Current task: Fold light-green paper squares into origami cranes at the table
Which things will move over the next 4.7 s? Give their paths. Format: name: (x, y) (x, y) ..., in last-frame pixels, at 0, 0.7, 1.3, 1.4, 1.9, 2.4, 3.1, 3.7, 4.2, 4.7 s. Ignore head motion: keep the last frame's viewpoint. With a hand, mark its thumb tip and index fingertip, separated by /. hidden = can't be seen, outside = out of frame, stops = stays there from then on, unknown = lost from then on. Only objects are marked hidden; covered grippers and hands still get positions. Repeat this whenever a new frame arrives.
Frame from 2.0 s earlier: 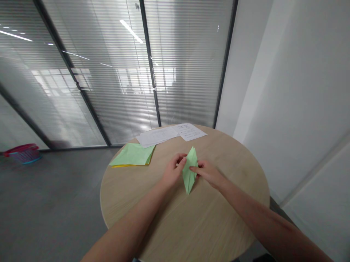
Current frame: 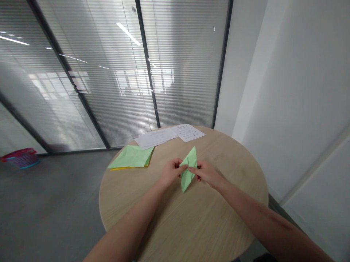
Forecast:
light-green folded origami paper: (189, 169) (191, 169) (194, 163) (194, 164) (191, 159) (188, 158) (188, 163) stops
left hand: (189, 165)/(185, 168) (190, 167)/(188, 172) (185, 163)/(186, 163) (186, 164)/(188, 164) (189, 167)/(192, 166) (194, 167)/(194, 160) (188, 164)/(189, 162) (189, 164)/(190, 165) stops
right hand: (188, 169)/(192, 173) (191, 167)/(193, 171) (194, 163)/(196, 166) (194, 163)/(196, 166) (196, 160)/(193, 165) (192, 167)/(191, 164) (193, 164)/(194, 164) (192, 164)/(194, 162) (191, 166)/(192, 165) (190, 166)/(191, 166)

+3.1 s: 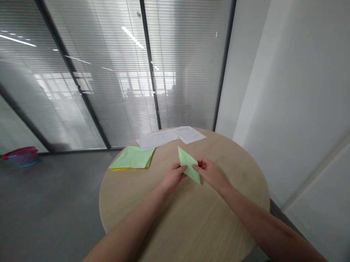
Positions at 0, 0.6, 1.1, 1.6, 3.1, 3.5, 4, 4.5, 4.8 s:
light-green folded origami paper: (189, 165) (189, 167) (188, 167) (189, 168) (192, 168) (190, 172) (192, 169) (194, 167) (190, 174)
left hand: (189, 166)/(191, 164) (190, 166)/(191, 167) (190, 165)/(191, 168) (192, 167)/(192, 168) (187, 163)/(188, 162) (190, 166)/(187, 169) (192, 168)/(190, 172) (191, 171)/(191, 174) (187, 165)/(186, 167)
right hand: (194, 166)/(195, 166) (193, 167)/(195, 164) (193, 168)/(193, 167) (191, 169)/(192, 168) (192, 166)/(192, 169) (190, 170)/(192, 174) (191, 168)/(192, 171) (193, 166)/(193, 169) (189, 173)/(190, 177)

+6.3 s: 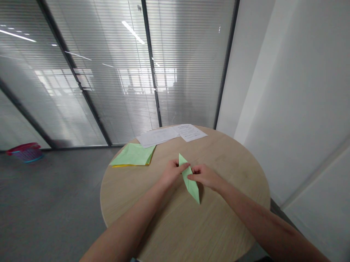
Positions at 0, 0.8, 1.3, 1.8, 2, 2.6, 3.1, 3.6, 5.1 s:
light-green folded origami paper: (189, 178) (193, 165) (192, 165) (192, 166) (192, 166) (190, 165) (190, 168) (189, 168) (188, 166)
right hand: (188, 178)/(191, 180) (193, 165)/(192, 168) (192, 165)/(196, 166) (193, 165)/(195, 166) (193, 165)/(194, 165) (192, 168)/(190, 166) (192, 170)/(192, 168) (193, 169)/(193, 167) (190, 167)/(193, 167)

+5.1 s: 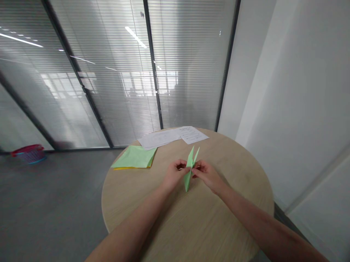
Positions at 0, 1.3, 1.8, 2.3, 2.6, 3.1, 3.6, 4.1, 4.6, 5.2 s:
light-green folded origami paper: (189, 169) (190, 169) (191, 168) (192, 172) (192, 172) (190, 177) (190, 183) (192, 190) (192, 184) (191, 185)
left hand: (192, 168)/(189, 167) (193, 169)/(189, 169) (191, 166)/(190, 167) (192, 167)/(191, 170) (192, 167)/(191, 170) (192, 166)/(190, 171) (191, 166)/(189, 170) (181, 158)/(180, 161) (194, 171)/(192, 174) (192, 170)/(190, 173)
right hand: (192, 170)/(195, 170) (193, 169)/(191, 171) (194, 169)/(193, 162) (193, 169)/(195, 172) (192, 169)/(192, 170) (190, 173)/(188, 176) (188, 178)/(189, 182) (188, 185)/(191, 189) (188, 177)/(189, 183) (188, 177)/(189, 184)

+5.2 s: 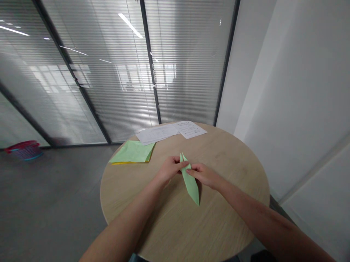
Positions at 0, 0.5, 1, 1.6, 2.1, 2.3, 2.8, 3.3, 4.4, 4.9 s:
light-green folded origami paper: (189, 178) (190, 179) (192, 170) (191, 165) (196, 158) (196, 157) (192, 161) (191, 163) stops
left hand: (190, 164)/(188, 167) (184, 156)/(182, 160) (189, 160)/(188, 165) (190, 163)/(186, 158) (196, 175)/(193, 163) (194, 178)/(193, 163) (186, 162)/(190, 155) (187, 161)/(190, 158) (189, 162)/(190, 162) (188, 160)/(186, 156)
right hand: (186, 171)/(187, 177) (185, 171)/(190, 178) (191, 162)/(191, 169) (191, 165)/(189, 161) (196, 158)/(196, 154) (197, 157)/(197, 153) (194, 161)/(197, 149) (196, 160)/(192, 158) (194, 161)/(192, 163) (192, 164)/(191, 154)

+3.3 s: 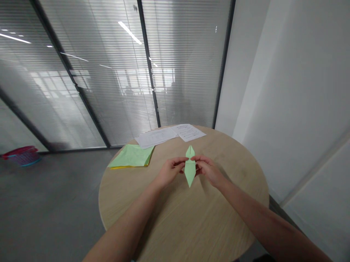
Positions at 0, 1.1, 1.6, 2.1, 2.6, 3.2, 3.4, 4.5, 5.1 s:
light-green folded origami paper: (190, 166) (190, 168) (188, 166) (188, 167) (187, 171) (188, 172) (188, 174) (189, 167) (190, 156)
left hand: (186, 164)/(190, 161) (188, 165)/(190, 165) (187, 164)/(186, 159) (187, 164)/(186, 167) (186, 162)/(186, 166) (186, 162)/(187, 165) (186, 162)/(186, 165) (188, 163)/(186, 169) (187, 163)/(187, 165)
right hand: (195, 163)/(191, 161) (193, 164)/(191, 166) (191, 167)/(191, 157) (190, 165)/(190, 167) (189, 168)/(189, 171) (190, 166)/(190, 170) (190, 167)/(189, 171) (190, 165)/(193, 171) (193, 164)/(190, 167)

